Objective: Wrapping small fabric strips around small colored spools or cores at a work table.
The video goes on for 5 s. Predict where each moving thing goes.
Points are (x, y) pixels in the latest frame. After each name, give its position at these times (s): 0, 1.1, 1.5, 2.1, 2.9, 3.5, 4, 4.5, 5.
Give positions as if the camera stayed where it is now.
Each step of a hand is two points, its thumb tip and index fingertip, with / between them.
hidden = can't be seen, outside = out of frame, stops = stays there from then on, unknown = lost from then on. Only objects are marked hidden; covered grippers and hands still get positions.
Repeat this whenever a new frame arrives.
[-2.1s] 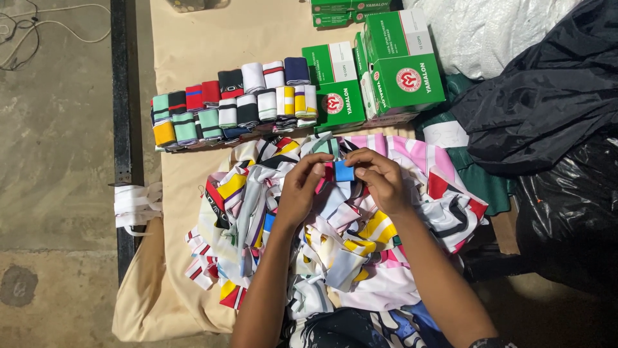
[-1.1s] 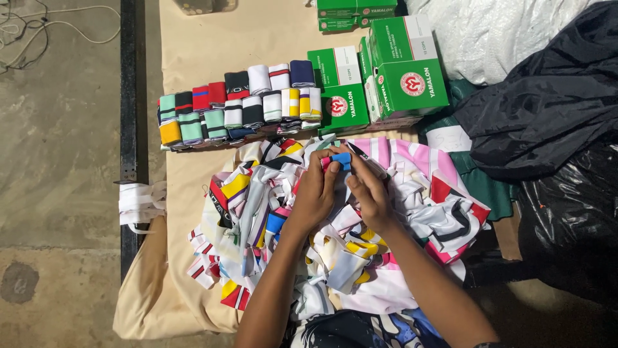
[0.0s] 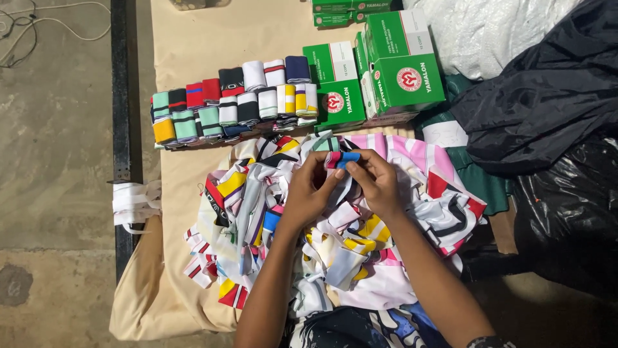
blue and pink fabric strip: (342, 159) (410, 152) (386, 148) (342, 156) (335, 161) (337, 157) (335, 157) (332, 167) (331, 163)
left hand: (341, 174)/(337, 160) (322, 176)/(326, 167) (361, 250)/(354, 228) (337, 172)/(337, 162) (333, 167)/(325, 148) (332, 167)/(330, 155) (329, 166)/(332, 160) (313, 158)/(327, 149) (333, 169)/(331, 164)
right hand: (353, 166)/(348, 160) (419, 161)/(420, 150) (393, 155)/(391, 145) (351, 161)/(345, 153) (343, 167)/(337, 159) (341, 163)/(337, 158) (344, 163)/(337, 157) (349, 170)/(340, 159) (340, 164)/(330, 162)

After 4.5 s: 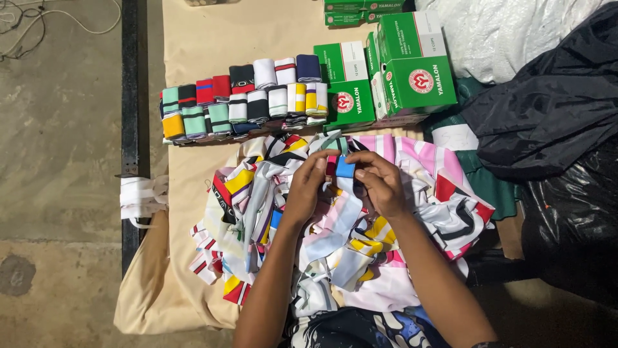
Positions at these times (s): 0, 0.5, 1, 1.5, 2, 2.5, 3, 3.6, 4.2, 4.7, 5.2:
left hand: (323, 157)/(337, 148) (342, 169)/(340, 163) (337, 168)/(332, 157) (336, 166)/(335, 158) (331, 163)/(329, 158) (334, 171)/(336, 155) (333, 166)/(333, 157) (333, 166)/(337, 157) (338, 168)/(339, 160) (327, 166)/(329, 160) (325, 164)/(335, 157)
right hand: (358, 170)/(349, 159) (349, 163)/(339, 161) (354, 170)/(349, 159) (351, 173)/(343, 158) (344, 174)/(335, 147) (352, 172)/(348, 162) (348, 176)/(342, 148) (347, 171)/(340, 165) (350, 170)/(343, 155) (338, 180)/(337, 147) (348, 173)/(347, 162)

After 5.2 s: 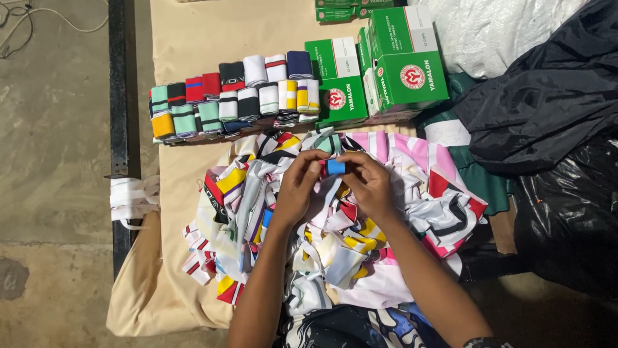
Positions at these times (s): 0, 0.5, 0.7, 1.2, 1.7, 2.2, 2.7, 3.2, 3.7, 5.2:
left hand: (317, 162)/(327, 154) (327, 168)/(328, 161) (324, 165)/(326, 160) (326, 159)/(328, 156) (325, 165)/(330, 157) (320, 163)/(329, 152) (333, 169)/(334, 154) (331, 164)/(330, 149) stops
right hand: (341, 170)/(339, 159) (341, 171)/(341, 150) (340, 171)/(340, 149) (337, 177)/(337, 144) (340, 173)/(336, 156) (350, 166)/(350, 155) (340, 171)/(337, 155) (344, 167)/(341, 153) (340, 167)/(334, 145) (343, 168)/(335, 142)

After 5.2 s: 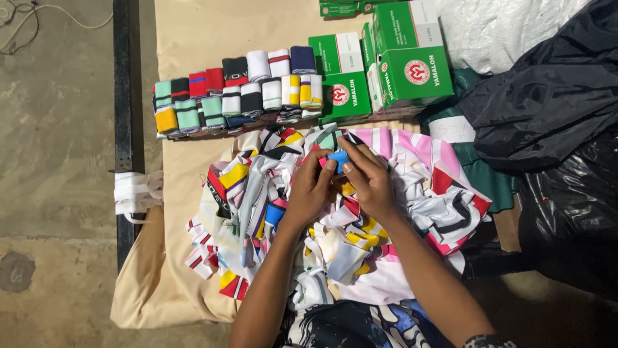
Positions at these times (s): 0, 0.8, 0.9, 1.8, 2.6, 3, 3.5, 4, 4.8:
blue and pink fabric strip: (335, 161) (336, 161) (336, 161) (347, 147) (236, 71) stops
yellow and white fabric strip: (348, 188) (348, 188) (348, 188) (348, 188) hidden hidden (328, 176) (368, 162) (319, 172)
left hand: (333, 161)/(338, 157) (339, 167)/(337, 159) (341, 168)/(338, 159) (349, 173)/(340, 157) (348, 180)/(352, 176) (342, 173)/(347, 173) (329, 162)/(337, 157) (351, 183)/(348, 175) (329, 150)/(356, 140)
right hand: (346, 164)/(339, 138) (348, 159)/(338, 146) (348, 159)/(337, 146) (350, 141)/(346, 128) (229, 64)/(224, 58) (233, 54)/(230, 51) (327, 145)/(322, 138) (387, 154)/(386, 141) (351, 167)/(351, 147)

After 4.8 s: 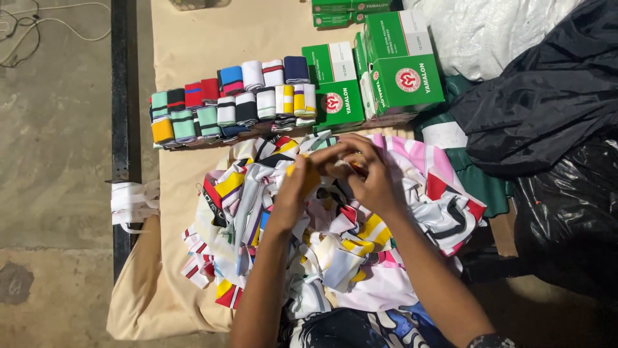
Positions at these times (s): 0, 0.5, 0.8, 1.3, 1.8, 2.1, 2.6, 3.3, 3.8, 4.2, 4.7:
yellow and white fabric strip: (305, 172) (317, 167) (323, 166) (336, 164) (336, 168) (334, 167) (329, 168) (335, 177) (333, 179) (334, 170) (332, 166)
left hand: (318, 151)/(347, 142) (331, 167)/(355, 144) (316, 162)/(334, 167) (336, 173)/(331, 168) (333, 180)/(325, 172) (331, 171)/(331, 163) (324, 167)/(325, 162) (330, 178)/(325, 158) (322, 173)/(331, 168) (336, 174)/(334, 161) (329, 171)/(328, 161)
right hand: (344, 169)/(343, 150) (330, 189)/(331, 174) (334, 180)/(335, 177) (339, 172)/(338, 170) (342, 172)/(343, 170) (341, 172)/(348, 161) (336, 178)/(337, 174) (343, 174)/(341, 166) (347, 174)/(340, 172) (342, 172)/(339, 166) (340, 175)/(340, 172)

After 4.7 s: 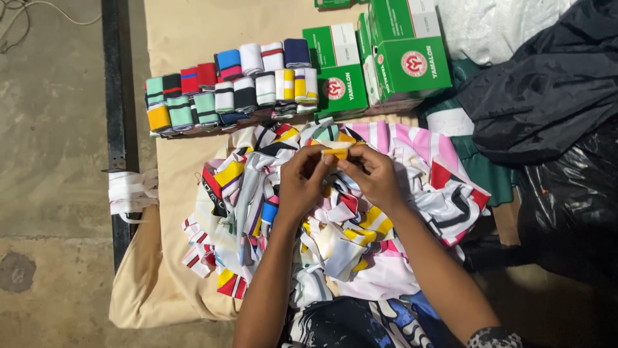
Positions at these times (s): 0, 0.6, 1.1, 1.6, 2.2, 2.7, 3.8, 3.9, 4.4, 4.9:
yellow and white fabric strip: (334, 153) (338, 153) (335, 164) (335, 155) (340, 163) (337, 158) (339, 162) (339, 160) (340, 156) (340, 170)
left hand: (330, 158)/(330, 149) (333, 164)/(329, 151) (329, 166)/(331, 149) (337, 163)/(332, 147) (325, 161)/(333, 149) (335, 163)/(333, 155) (323, 155)/(331, 146) (331, 162)/(334, 152) (337, 164)/(335, 156) (331, 172)/(335, 160)
right hand: (342, 162)/(341, 159) (345, 162)/(345, 153) (352, 168)/(343, 163) (340, 161)/(336, 156) (355, 159)/(348, 156) (345, 157)/(341, 149) (355, 161)/(346, 160) (356, 160)/(346, 160) (347, 159)/(345, 152) (353, 167)/(350, 161)

